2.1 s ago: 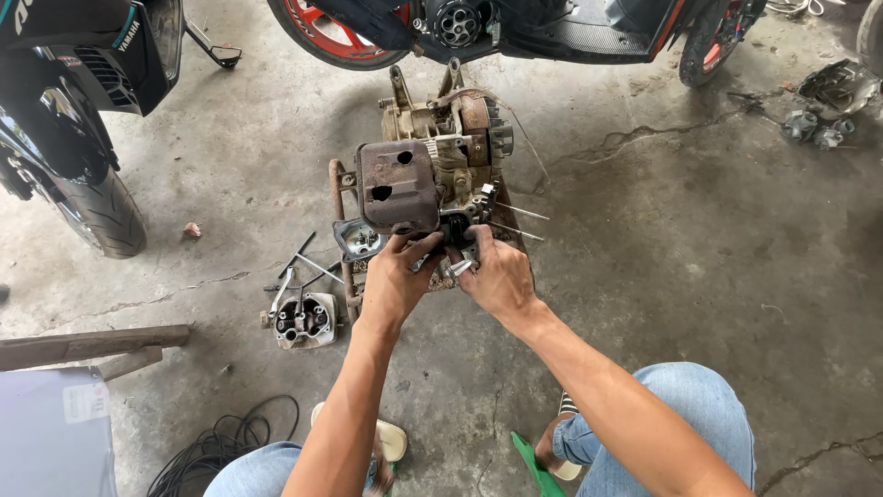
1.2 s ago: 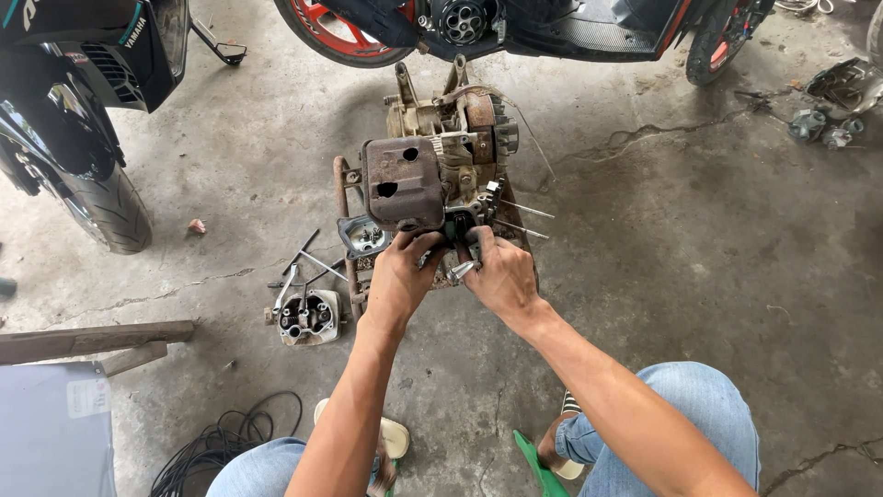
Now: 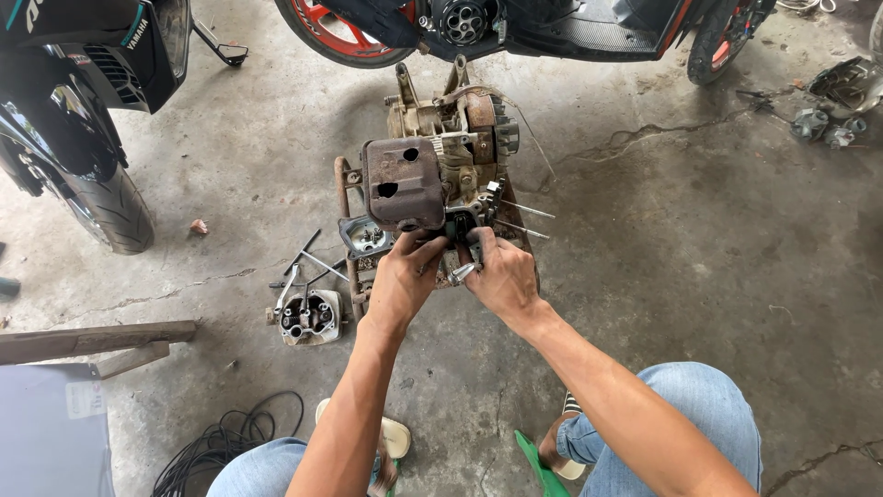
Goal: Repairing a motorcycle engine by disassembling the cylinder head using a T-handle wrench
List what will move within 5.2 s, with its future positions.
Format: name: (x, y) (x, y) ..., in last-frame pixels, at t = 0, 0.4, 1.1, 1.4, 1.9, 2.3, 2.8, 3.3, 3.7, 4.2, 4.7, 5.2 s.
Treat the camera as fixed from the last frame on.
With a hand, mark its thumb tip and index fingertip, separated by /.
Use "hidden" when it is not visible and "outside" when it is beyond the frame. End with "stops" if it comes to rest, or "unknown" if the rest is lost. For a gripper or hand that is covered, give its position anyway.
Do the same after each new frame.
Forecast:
silver double-ended ring wrench: (468, 271) (466, 275) (483, 281) (475, 308) (460, 314) (455, 313) (466, 315) (466, 311) (496, 266) (483, 260) (477, 259) (475, 253)
left hand: (440, 255)/(449, 243) (440, 253)/(443, 240) (444, 260)/(438, 252) (437, 271)/(432, 257) (421, 294)/(417, 282) (362, 261)/(355, 247) (344, 239)/(355, 227) (340, 241)/(341, 233) (432, 260)/(423, 252) (441, 254)/(445, 239) stops
right hand: (465, 249)/(473, 239) (466, 252)/(470, 237) (464, 255)/(470, 245) (443, 278)/(444, 267) (428, 295)/(430, 294) (429, 305)/(439, 298) (438, 308)/(449, 305) (443, 303)/(452, 302) (461, 261)/(475, 253) (462, 258)/(473, 241) stops

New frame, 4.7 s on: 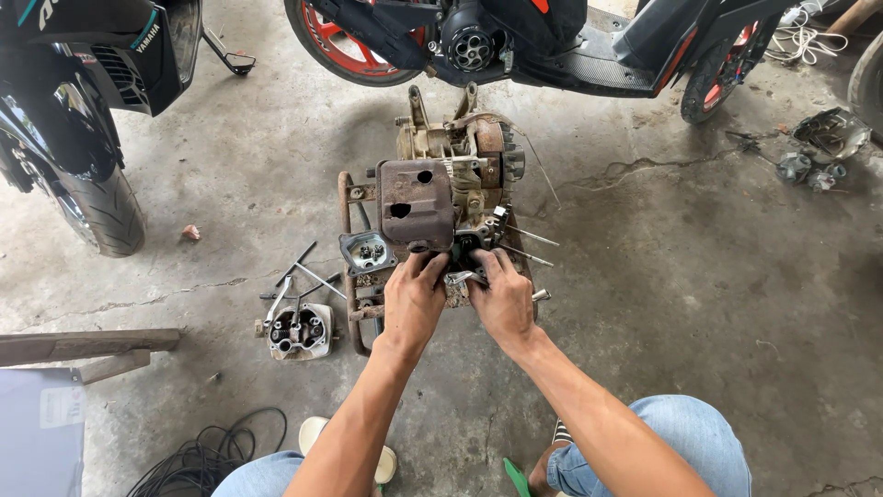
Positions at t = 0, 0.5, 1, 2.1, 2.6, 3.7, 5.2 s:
silver double-ended ring wrench: (480, 279) (478, 273) (476, 282) (522, 260) (518, 265) (481, 336) (469, 302)
left hand: (442, 278)/(449, 260) (441, 274)/(450, 260) (438, 282)/(450, 258) (447, 272)/(449, 258) (460, 307)/(462, 278) (477, 293)/(459, 258) (418, 293)/(407, 283)
right hand: (467, 275)/(472, 259) (465, 272)/(474, 259) (469, 277)/(473, 260) (503, 272)/(504, 268) (562, 246)/(556, 252) (469, 310)/(457, 323) (518, 317)/(504, 315)

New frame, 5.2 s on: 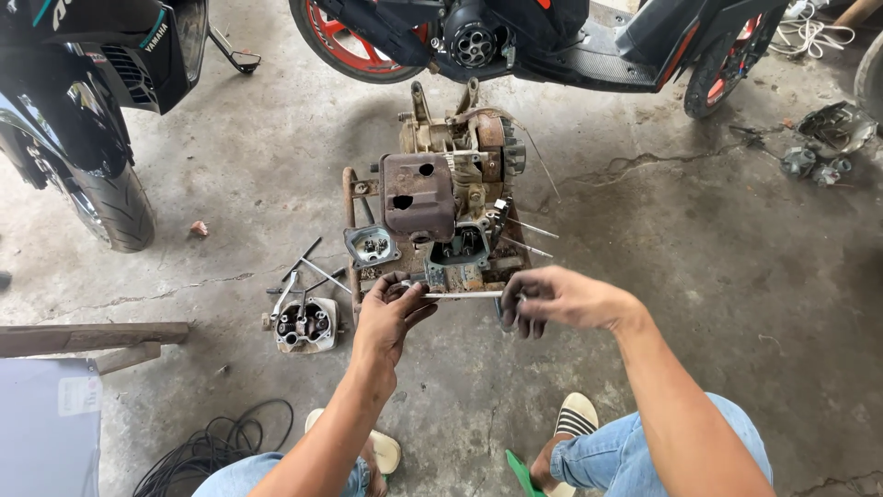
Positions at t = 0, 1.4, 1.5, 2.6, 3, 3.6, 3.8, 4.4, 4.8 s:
silver double-ended ring wrench: (466, 294) (477, 254) (475, 256) (486, 250) (499, 226) (267, 227) (290, 248) (297, 288) (314, 289)
left hand: (417, 285)/(406, 276) (450, 262)/(444, 248) (445, 264)/(446, 251) (447, 264)/(453, 246) (429, 271)/(420, 256) (198, 241)/(185, 232) (249, 261)/(242, 260) (292, 328)/(285, 333) (303, 301)/(307, 306)
right hand: (514, 308)/(501, 306) (459, 254)/(473, 252) (460, 255)/(474, 252) (466, 253)/(477, 251) (490, 241)/(475, 234) (252, 217)/(238, 215) (272, 231)/(268, 230) (281, 271)/(290, 270) (300, 273)/(307, 272)

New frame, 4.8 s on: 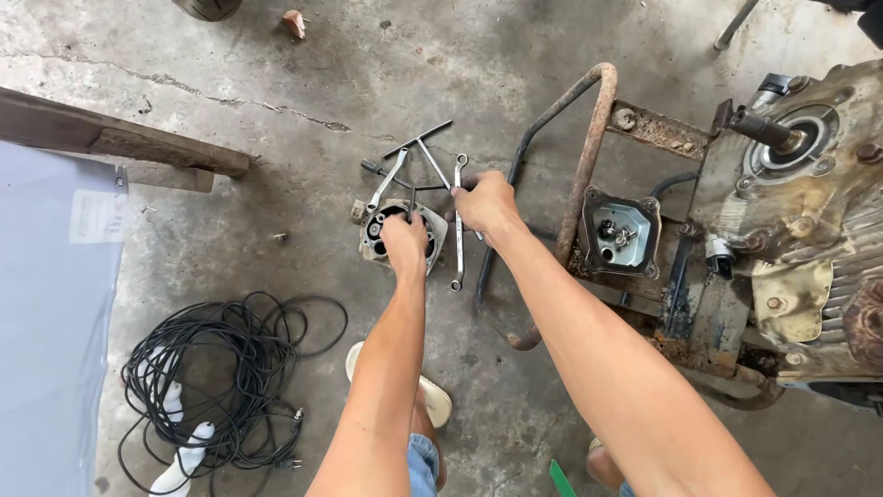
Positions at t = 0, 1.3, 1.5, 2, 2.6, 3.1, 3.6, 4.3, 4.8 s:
silver double-ended ring wrench: (458, 224) (651, 229) (690, 316) (737, 373) (807, 408) outside stops
Y-shaped three-way socket wrench: (413, 189) (563, 258) (652, 357) (753, 407) (775, 420) (781, 487) outside outside outside
left hand: (415, 214)/(413, 218) (520, 218)/(501, 218) (605, 351)/(584, 350) (793, 373)/(741, 377) outside/(832, 358) outside/(867, 436) (866, 481)/(802, 435) (857, 467)/(808, 408) (839, 428)/(802, 391)
right hand: (451, 195)/(455, 193) (645, 246)/(654, 222) (678, 343)/(680, 307) (756, 349)/(773, 340) (751, 299)/(739, 295) (786, 479)/(795, 452) outside outside outside

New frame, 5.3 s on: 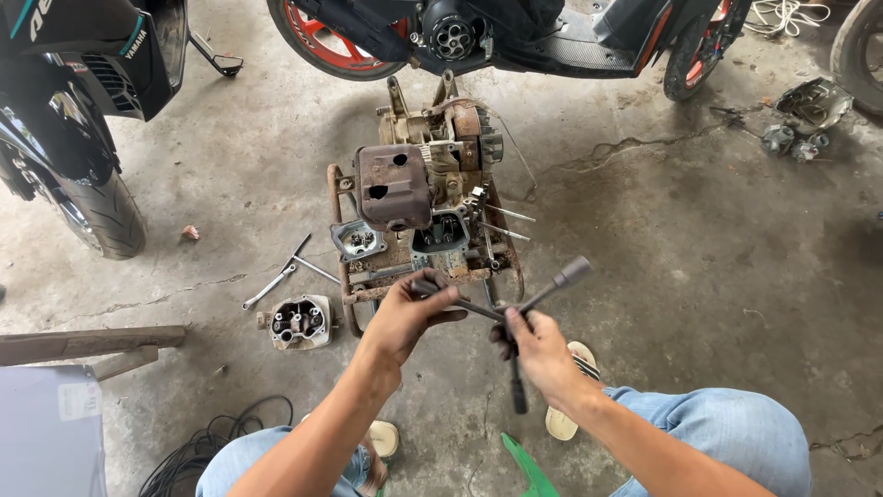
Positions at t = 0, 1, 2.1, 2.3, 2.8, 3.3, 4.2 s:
Y-shaped three-way socket wrench: (510, 319) (466, 313) (465, 315) (459, 311) (461, 315) (455, 315) (465, 320)
left hand: (454, 293)/(449, 285) (458, 265)/(450, 249) (454, 260)/(439, 255) (401, 270)/(420, 253) (448, 279)/(475, 308) (404, 280)/(439, 312) (456, 287)/(459, 296)
right hand: (509, 314)/(497, 322) (461, 286)/(462, 311) (489, 287)/(452, 320) (481, 284)/(450, 322) (446, 285)/(445, 315) (432, 309)/(420, 315) (421, 343)/(482, 321)

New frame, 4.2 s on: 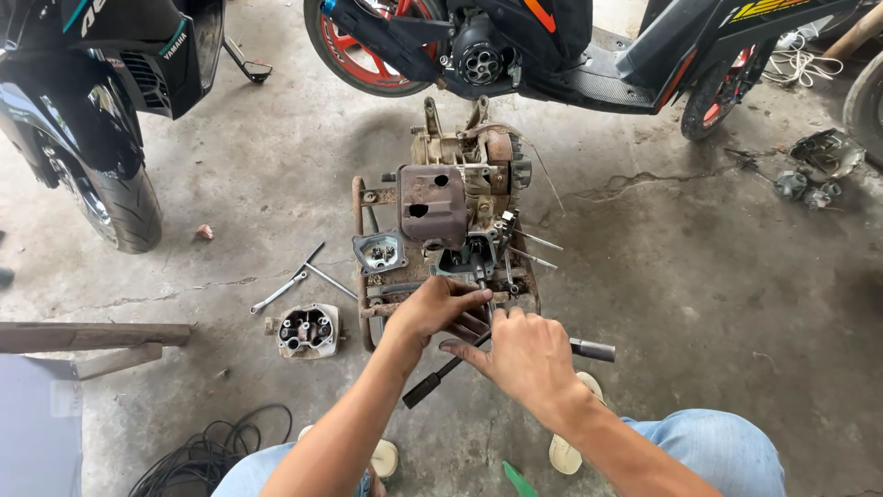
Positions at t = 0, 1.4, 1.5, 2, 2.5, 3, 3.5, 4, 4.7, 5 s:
left hand: (489, 298)/(489, 308) (484, 292)/(488, 298) (483, 291)/(489, 292) (482, 289)/(487, 290) (476, 290)/(482, 290) (483, 291)/(485, 293) (483, 301)/(486, 296) (486, 288)/(484, 294) (486, 289)/(491, 297) (481, 287)/(482, 294)
right hand: (449, 351)/(509, 333) (496, 346)/(478, 301) (496, 344)/(473, 302) (474, 336)/(484, 360) (482, 343)/(500, 321) (460, 403)/(474, 412) (480, 324)/(469, 346) (512, 342)/(508, 307) (481, 325)/(478, 343) (478, 336)/(492, 332)

